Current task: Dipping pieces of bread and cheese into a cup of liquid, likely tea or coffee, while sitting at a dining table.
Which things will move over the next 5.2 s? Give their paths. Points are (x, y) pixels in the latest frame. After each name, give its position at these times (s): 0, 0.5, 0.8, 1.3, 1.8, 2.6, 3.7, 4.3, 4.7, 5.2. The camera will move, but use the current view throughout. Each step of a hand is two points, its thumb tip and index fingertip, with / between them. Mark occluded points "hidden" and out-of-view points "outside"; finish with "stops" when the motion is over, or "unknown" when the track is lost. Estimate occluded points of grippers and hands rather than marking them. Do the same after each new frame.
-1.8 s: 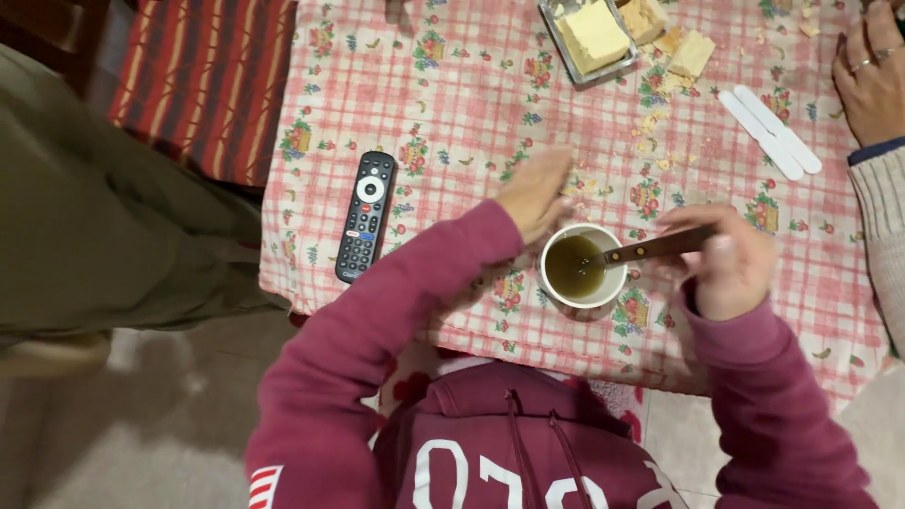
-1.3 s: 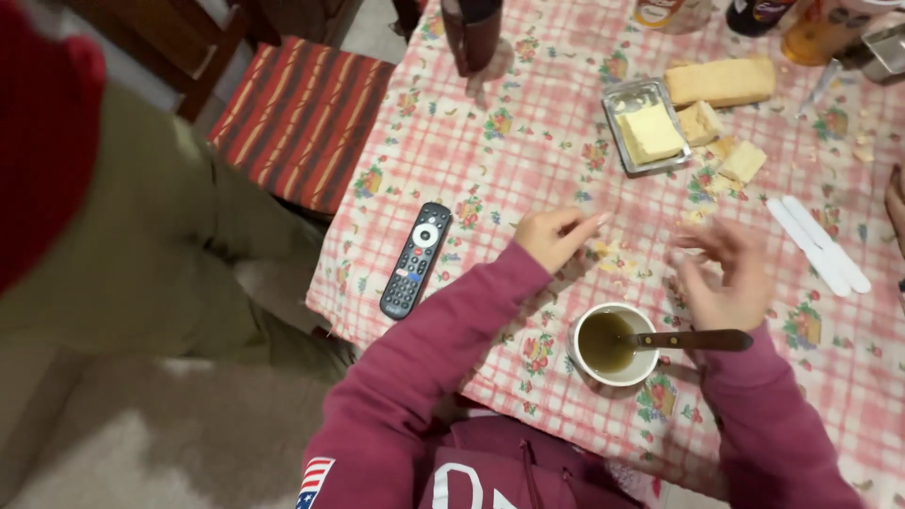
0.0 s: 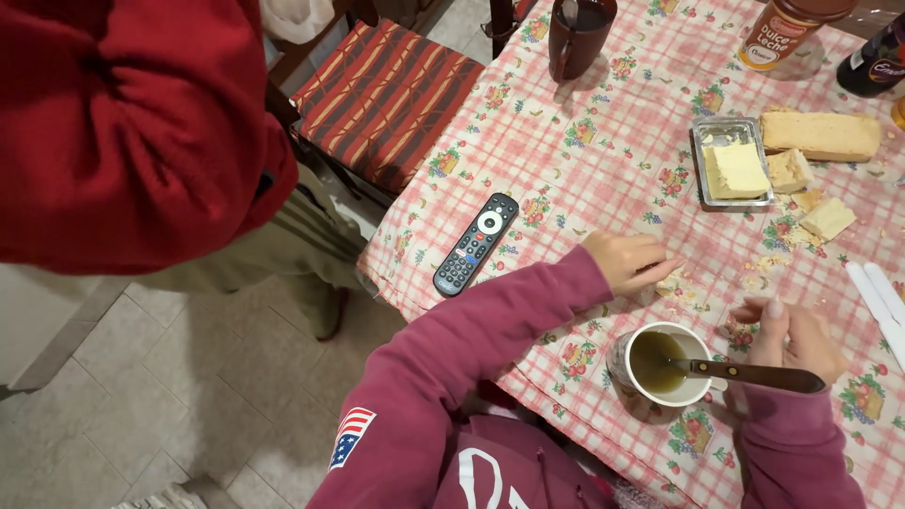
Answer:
left hand: (675, 268)/(657, 264) (677, 269)/(653, 268) (677, 268)/(650, 268) (671, 271)/(656, 269) (671, 275)/(676, 263) (674, 284)/(657, 281) (670, 279)/(674, 268) (653, 274)/(681, 260) (657, 265)/(682, 252) (652, 261)/(676, 248)
right hand: (777, 311)/(753, 313) (771, 301)/(768, 295) (758, 306)/(765, 293) (739, 301)/(756, 299) (727, 308)/(742, 283) (708, 318)/(737, 354) (737, 318)/(746, 357) outside outside outside

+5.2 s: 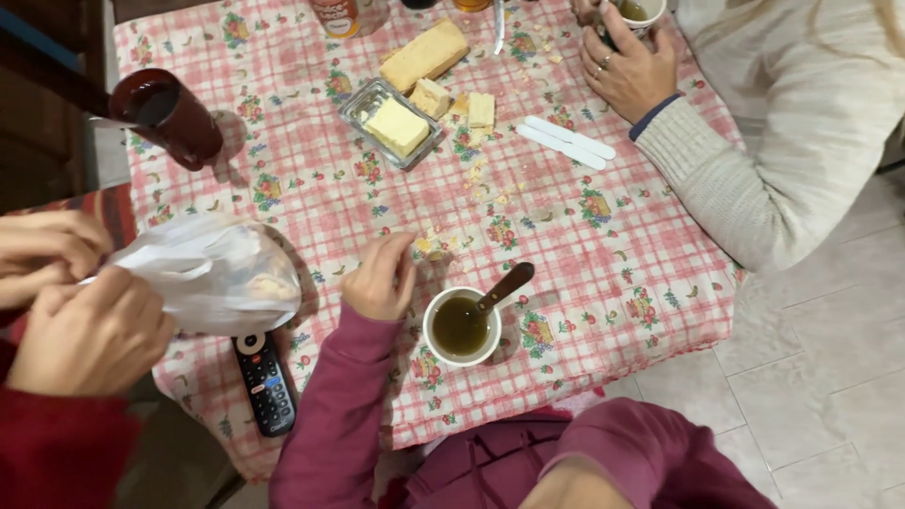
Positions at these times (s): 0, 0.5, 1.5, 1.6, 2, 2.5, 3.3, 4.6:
thick crusty bread chunk: (430, 98) (430, 98) (430, 98) (430, 98) (440, 118) (437, 148) (392, 256) (376, 246)
left hand: (405, 252)/(406, 234) (410, 254)/(409, 234) (433, 280)/(424, 288) (431, 275)/(421, 280) (429, 269)/(415, 285) (417, 262)/(409, 257) (428, 265)/(401, 222) (422, 256)/(387, 222)
right hand: (655, 23)/(609, 18) (638, 38)/(607, 25) (582, 149)/(580, 142) (524, 167)/(528, 168) (452, 110)/(465, 98) (462, 147)/(464, 129) (444, 251)/(441, 236) (492, 182)/(489, 150)

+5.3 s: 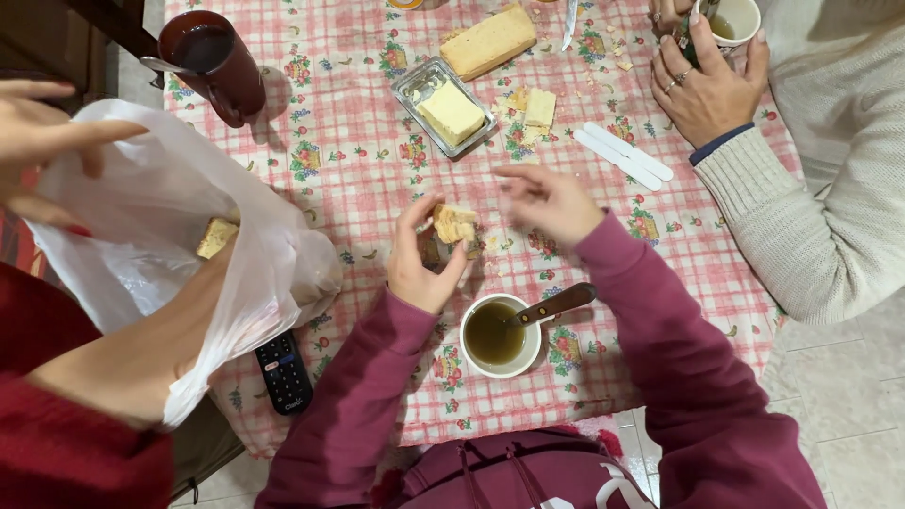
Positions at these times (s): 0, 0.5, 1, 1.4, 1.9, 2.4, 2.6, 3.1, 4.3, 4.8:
thick crusty bread chunk: (454, 223) (466, 194) (465, 94) (481, 129) stops
flat pale bread piece: (539, 107) (539, 107) (527, 120) (521, 126) (533, 107) (520, 210) (504, 268) (503, 260) (529, 241) (518, 253)
left hand: (462, 244)/(430, 198) (471, 247)/(418, 195) (431, 256)/(408, 210) (434, 255)/(410, 212) (432, 255)/(411, 212) (467, 253)/(435, 209) (495, 277)/(485, 237) (484, 267)/(486, 244) outside (530, 396)/(496, 272)
right hand: (513, 202)/(506, 164) (484, 213)/(481, 161) (493, 112)/(492, 82) (528, 125)/(529, 101) (533, 120)/(531, 95) (541, 211)/(543, 191) (529, 266)/(524, 249) (536, 264)/(529, 251) (559, 243)/(558, 228) (552, 245)/(549, 223)

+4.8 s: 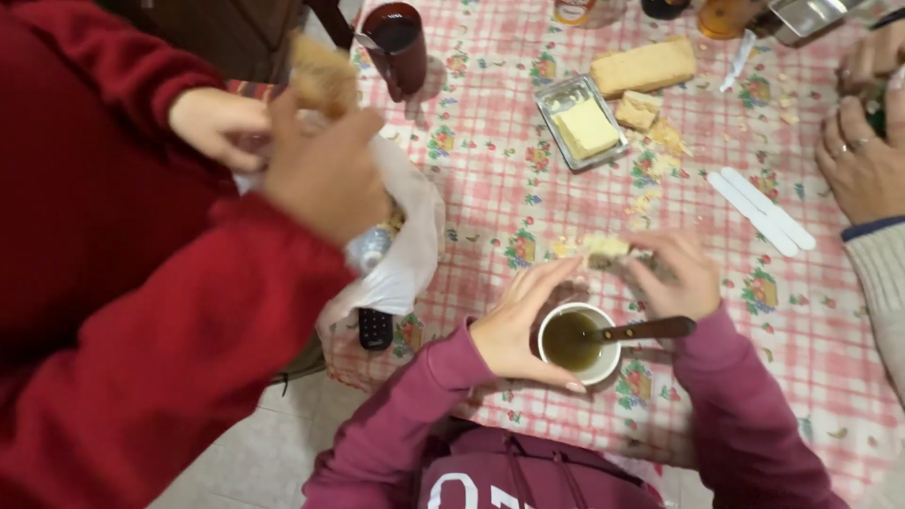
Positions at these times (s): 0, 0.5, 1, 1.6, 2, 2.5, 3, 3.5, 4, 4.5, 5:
flat pale bread piece: (605, 247) (640, 227) (754, 272) (576, 349) (563, 339) (571, 335) (571, 335) (590, 341) (599, 346) (610, 365) (638, 406)
left hand: (579, 387)/(578, 259) (568, 380)/(561, 269) (565, 346)/(544, 235) (550, 282)/(552, 261) (551, 278)/(550, 262) (549, 280)/(546, 263) (507, 300)/(506, 287) (527, 289)/(526, 277) (539, 289)/(541, 281) (526, 304)/(534, 290) (526, 305)/(531, 289)
right hand: (640, 256)/(644, 233) (665, 238)/(684, 212) (763, 308)/(817, 299) (581, 354)/(585, 323) (563, 344)/(563, 321) (572, 340)/(572, 323) (575, 339)/(576, 326) (604, 352)/(625, 323) (625, 356)/(647, 314) (648, 351)/(656, 301) (664, 411)/(664, 360)

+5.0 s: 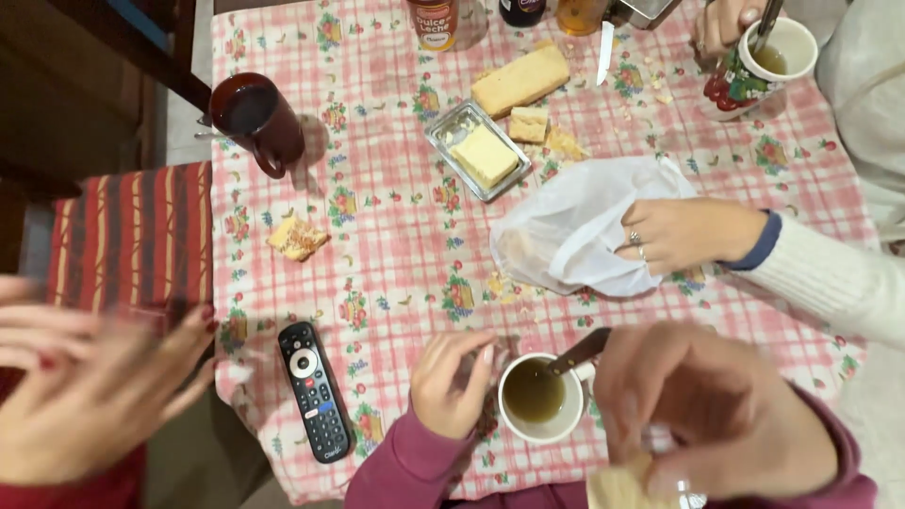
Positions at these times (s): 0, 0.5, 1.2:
right hand: (656, 485)/(639, 419) (685, 446)/(675, 448) (684, 440)/(652, 449)

